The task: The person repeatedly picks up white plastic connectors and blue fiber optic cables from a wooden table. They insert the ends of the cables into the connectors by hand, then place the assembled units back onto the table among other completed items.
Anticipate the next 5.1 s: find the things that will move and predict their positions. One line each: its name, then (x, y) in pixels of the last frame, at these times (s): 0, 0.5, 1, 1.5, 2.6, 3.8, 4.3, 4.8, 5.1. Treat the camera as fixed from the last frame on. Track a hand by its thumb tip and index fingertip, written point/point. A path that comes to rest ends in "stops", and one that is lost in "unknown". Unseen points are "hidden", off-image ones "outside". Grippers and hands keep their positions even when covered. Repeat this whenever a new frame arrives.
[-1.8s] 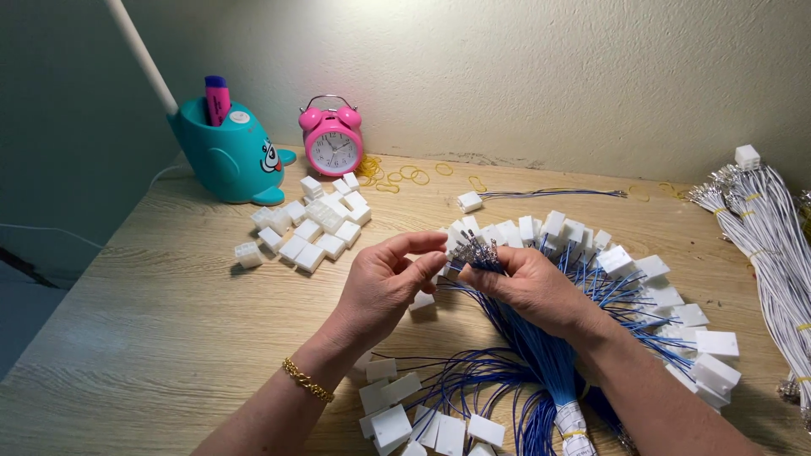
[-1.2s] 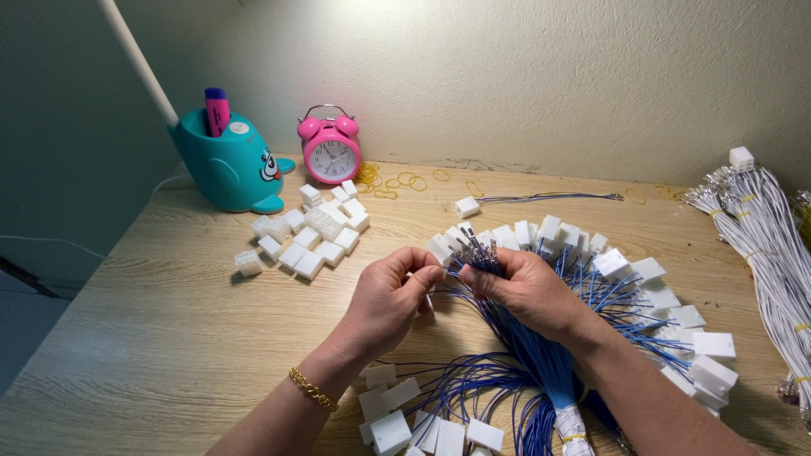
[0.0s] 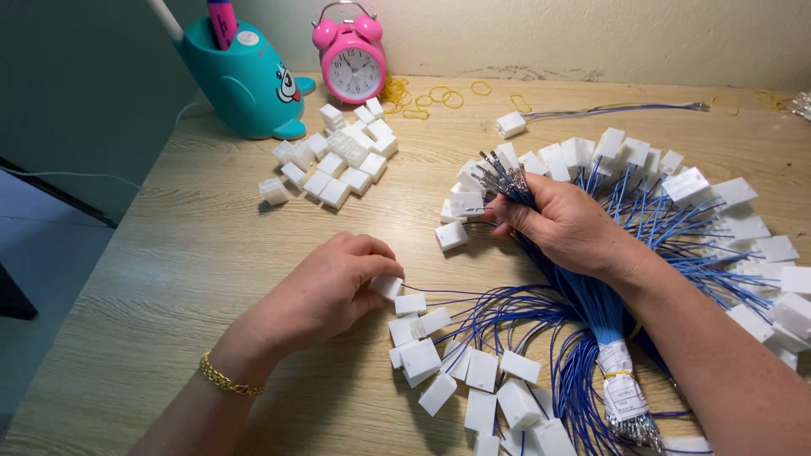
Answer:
white plastic connector: (387, 286) (446, 203) (444, 193) (454, 204) (467, 210) (458, 203) stops
left hand: (389, 304)/(398, 277) (445, 227)/(448, 189) (453, 206)/(447, 179) (453, 222)/(450, 188) (466, 229)/(468, 196) (455, 215)/(458, 183) (476, 189)/(480, 181) (466, 196)/(468, 200) (433, 201)/(437, 190)
right hand: (492, 206)/(492, 213) (499, 192)/(497, 203) (511, 191)/(524, 209) (498, 211)/(504, 219) (500, 212)/(505, 222) (517, 190)/(519, 200) (493, 215)/(506, 226) (498, 206)/(507, 208) (503, 203)/(514, 217)

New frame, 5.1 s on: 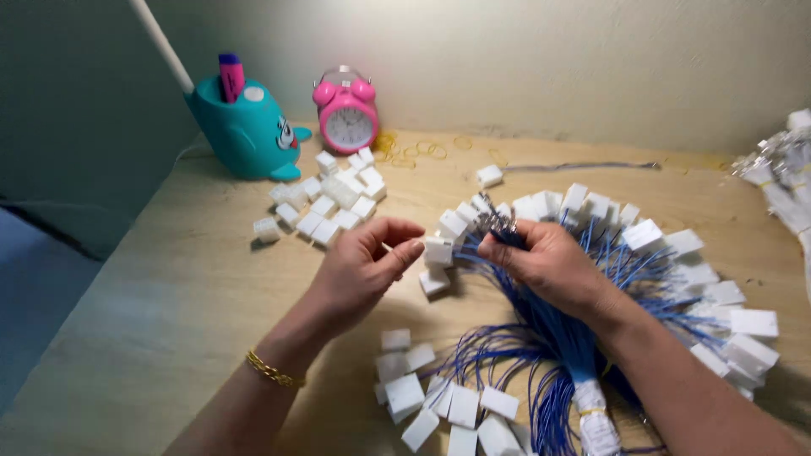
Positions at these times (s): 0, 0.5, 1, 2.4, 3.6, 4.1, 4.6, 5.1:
white plastic connector: (395, 339) (396, 335) (438, 263) (441, 263) (431, 261) (431, 261) (431, 261) hidden
left hand: (419, 245)/(423, 234) (393, 346)/(404, 328) (430, 258)/(436, 249) (432, 267)/(440, 247) (450, 242)/(447, 222) (457, 245)/(459, 237) (414, 266)/(416, 244) (430, 366)/(425, 340)
right hand: (483, 247)/(493, 261) (479, 249)/(495, 264) (489, 255)/(502, 267) (479, 261)/(490, 273) (479, 253)/(481, 259) (464, 250)/(468, 258) (485, 256)/(486, 253) (471, 258)/(472, 265)

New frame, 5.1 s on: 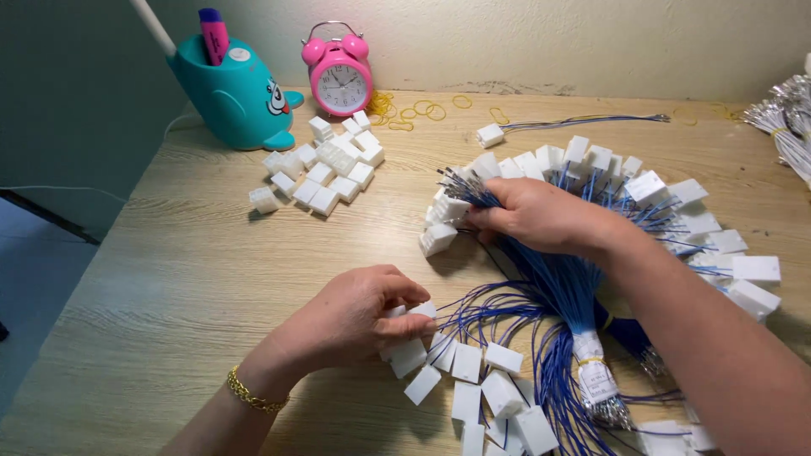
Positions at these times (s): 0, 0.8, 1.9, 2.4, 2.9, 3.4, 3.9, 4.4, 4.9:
bundle of blue wires: (550, 271) (551, 270) (555, 279) (556, 277) (565, 281) (551, 283) (549, 285) (554, 286) (556, 286)
white plastic connector: hidden hidden (464, 368) (472, 368) (440, 255) (426, 262) (416, 255) (422, 241) (431, 251)
left hand: (433, 324)/(427, 300) (462, 356)/(458, 328) (469, 395)/(475, 351) (475, 401)/(486, 353) (432, 270)/(452, 241) (430, 275)/(449, 248) (420, 269)/(432, 230) (407, 231)/(431, 232) (428, 258)/(437, 234)
right hand: (470, 218)/(472, 226) (473, 206)/(465, 216) (471, 217)/(466, 222) (471, 218)/(464, 223) (473, 213)/(473, 221) (465, 241)/(483, 253) (467, 245)/(481, 253) (472, 245)/(484, 253) (474, 242)/(485, 253)

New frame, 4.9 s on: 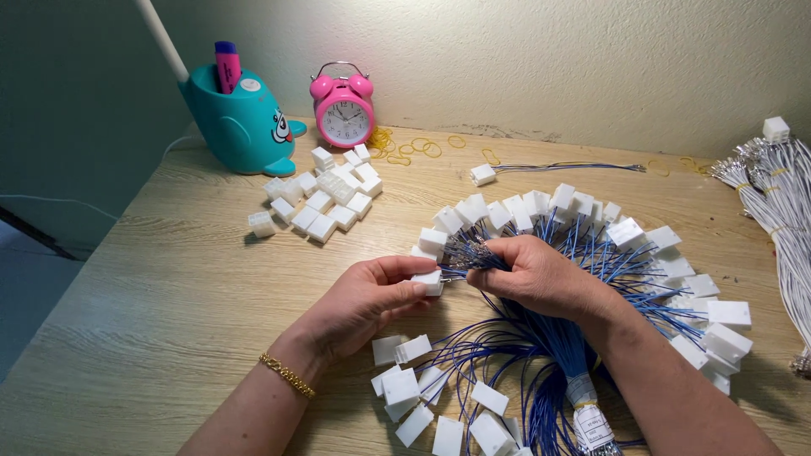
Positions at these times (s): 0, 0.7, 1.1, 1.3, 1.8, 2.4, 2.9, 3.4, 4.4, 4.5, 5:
white plastic connector: (428, 282) (429, 285) (433, 286) (435, 284) (440, 282) (440, 280) (434, 277) (441, 258) hidden hidden (434, 254)
left hand: (425, 289)/(434, 266) (420, 286)/(430, 260) (425, 287)/(432, 261) (428, 285)/(430, 258) (434, 281)/(435, 258) (436, 280)/(439, 258) (429, 279)/(437, 256) (434, 257)/(445, 243) (440, 258)/(440, 261) (441, 270)/(436, 261) (432, 371)/(414, 353)
right hand: (470, 275)/(480, 286) (471, 279)/(478, 290) (474, 281)/(476, 290) (470, 280)/(474, 287) (466, 279)/(468, 287) (462, 276)/(466, 284) (471, 269)/(473, 277) (478, 255)/(478, 258) (466, 266)/(476, 266) stops

